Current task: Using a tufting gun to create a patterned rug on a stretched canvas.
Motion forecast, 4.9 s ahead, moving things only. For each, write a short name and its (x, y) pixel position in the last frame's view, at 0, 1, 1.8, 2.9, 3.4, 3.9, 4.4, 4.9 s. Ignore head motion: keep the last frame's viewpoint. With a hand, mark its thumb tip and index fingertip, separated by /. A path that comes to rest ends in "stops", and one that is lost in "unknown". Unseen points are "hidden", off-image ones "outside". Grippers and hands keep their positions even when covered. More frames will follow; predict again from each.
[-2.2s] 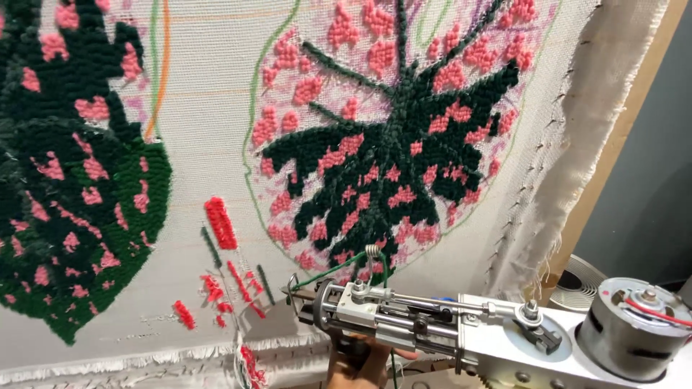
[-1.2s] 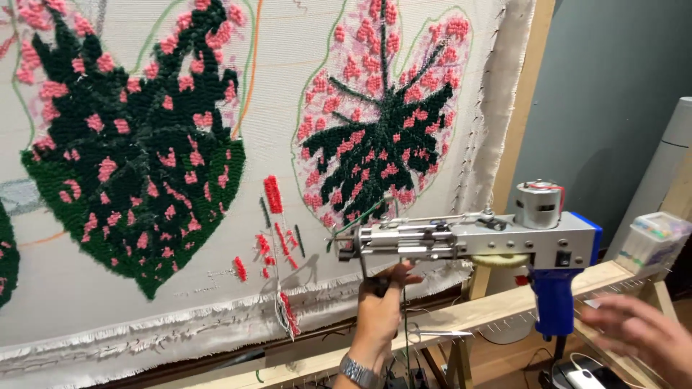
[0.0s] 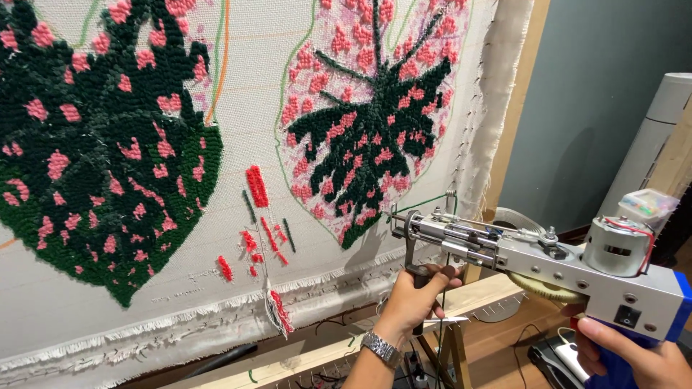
silver and blue tufting gun: (551, 272) (528, 267) (527, 265) (593, 266) (566, 259) (473, 274) (448, 281) (460, 285)
left hand: (450, 268)/(455, 277) (433, 260)/(439, 260) (438, 260)/(440, 250) (479, 268)/(481, 252) (462, 273)/(463, 260) (372, 272)/(380, 285) (351, 271)/(358, 281) (358, 277)/(363, 276)
right hand: (581, 325)/(577, 314) (548, 320)/(551, 308) (552, 324)/(563, 313) (639, 327)/(611, 316) (641, 316)/(592, 308) (514, 245)/(495, 237) (391, 213)/(394, 199) (408, 216)/(409, 216)

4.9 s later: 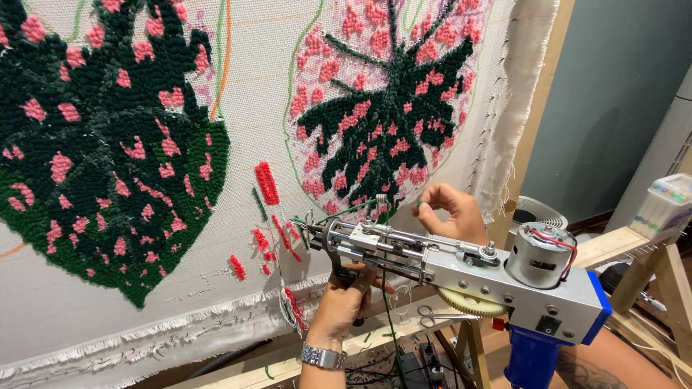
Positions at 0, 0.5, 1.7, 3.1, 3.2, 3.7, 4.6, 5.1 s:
silver and blue tufting gun: (476, 280) (481, 283) (597, 277) (610, 276) (597, 271) (573, 272) (543, 267) (545, 264)
left hand: (368, 270)/(373, 270) (376, 274)/(382, 273) (467, 282)/(476, 268) (478, 281)/(492, 277) (479, 277)/(489, 277) (469, 280)/(475, 279) (454, 263)/(461, 261) (448, 263)/(457, 257)
right hand: (421, 207)/(422, 207) (425, 196)/(424, 194) (639, 337)/(605, 323) (648, 352)/(610, 332) (644, 352)/(608, 331) (615, 347)/(594, 326) (580, 343)/(586, 340) (585, 346)/(591, 342)

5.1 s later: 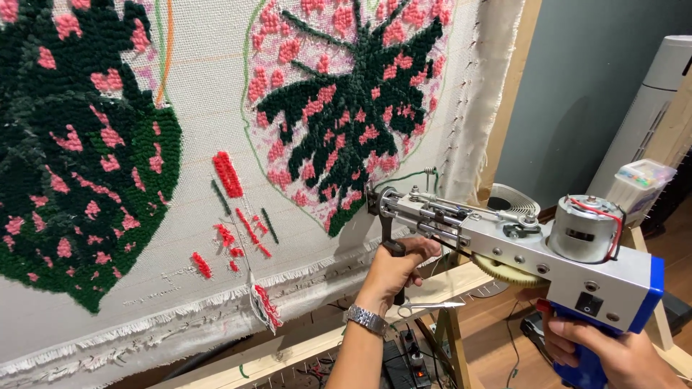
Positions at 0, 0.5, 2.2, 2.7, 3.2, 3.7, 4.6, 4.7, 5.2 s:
silver and blue tufting gun: (517, 249) (520, 246) (575, 261) (578, 256) (580, 254) (555, 249) (536, 239) (533, 238) (511, 233)
left hand: (424, 252)/(432, 246) (426, 248)/(431, 240) (463, 264)/(472, 252) (466, 267)/(477, 253) (464, 263)/(468, 251) (455, 267)/(454, 272) (443, 255)/(449, 259) (440, 256)/(447, 260) (431, 234)/(437, 240)
right hand: (556, 327)/(561, 322) (558, 326)/(562, 316) (685, 336)/(645, 311) (624, 333)/(588, 309) (624, 336)/(587, 308) (605, 330)/(572, 304) (588, 320)/(567, 301) (591, 320)/(571, 298) (554, 319)/(540, 295)

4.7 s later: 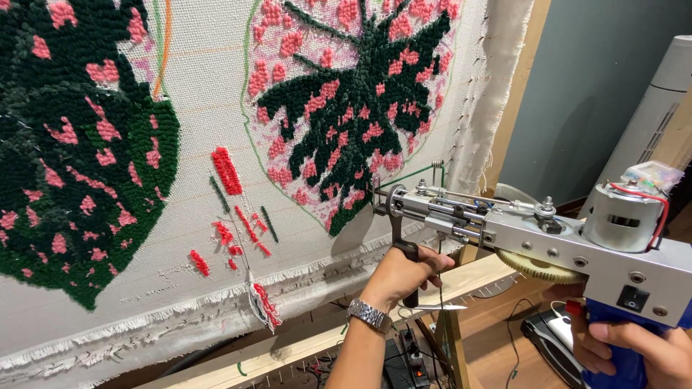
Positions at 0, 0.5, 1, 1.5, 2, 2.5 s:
silver and blue tufting gun: (538, 243) (516, 237) (498, 250) (512, 247) (585, 256) (556, 253)
left hand: (443, 259)/(450, 264) (434, 237)/(440, 243) (432, 236)/(432, 240) (443, 237)/(446, 232) (472, 271)/(487, 250) (431, 267)/(445, 271)
right hand: (596, 328)/(576, 305) (559, 326)/(544, 301) (615, 319)/(600, 295) (626, 325)/(616, 297) (638, 346)/(611, 323) (644, 330)/(588, 300)

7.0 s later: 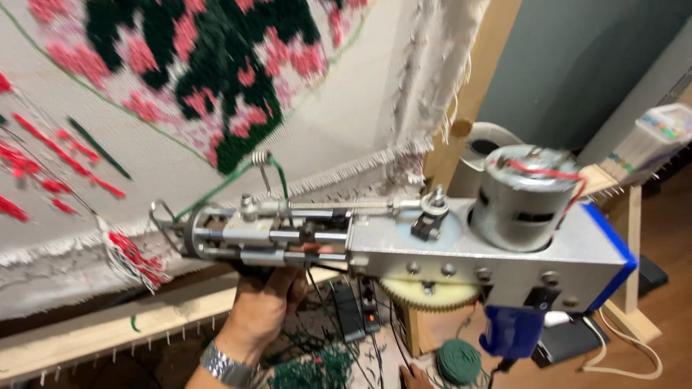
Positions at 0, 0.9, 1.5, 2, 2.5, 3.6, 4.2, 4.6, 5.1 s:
silver and blue tufting gun: (432, 249) (526, 276) (521, 284) (504, 284) (470, 258) (592, 190) (652, 221) outside (589, 215)
left hand: (296, 259)/(312, 246) (362, 277)/(364, 284) (358, 282)/(361, 297) (349, 287)/(353, 296) (319, 270)/(326, 280) (352, 202)/(381, 214) (409, 248)/(435, 236) (439, 237)/(467, 231) (419, 229)/(431, 238)
right hand: (405, 375)/(398, 361) outside/(369, 380) outside outside (501, 356)/(487, 346) outside/(594, 285) outside/(614, 317) outside/(631, 308) (650, 339)/(610, 313)

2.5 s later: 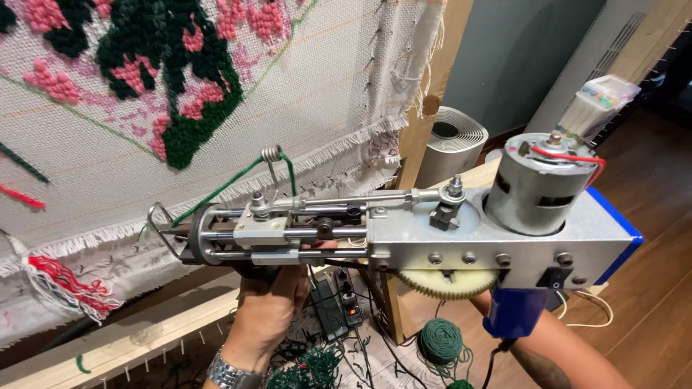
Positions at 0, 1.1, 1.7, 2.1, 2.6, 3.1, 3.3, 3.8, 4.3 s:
silver and blue tufting gun: (443, 240) (549, 165) (597, 190) (629, 189) (546, 189) (514, 193) (505, 191) (499, 191) (509, 193)
left hand: (299, 266)/(307, 275) (335, 192)/(362, 203) (392, 232)/(415, 219) (420, 219)/(444, 211) (398, 215)/(409, 222) (393, 214)/(403, 219) (390, 213)/(400, 217) (389, 209)/(397, 214) (395, 211)/(401, 221)
right hand: (475, 329)/(462, 321) (641, 260)/(553, 251) (634, 294)/(570, 279) (666, 300)/(583, 269) (601, 293)/(566, 276) (567, 294)/(538, 273) (558, 290)/(541, 273) (553, 293)/(535, 275) (564, 301)/(533, 274)

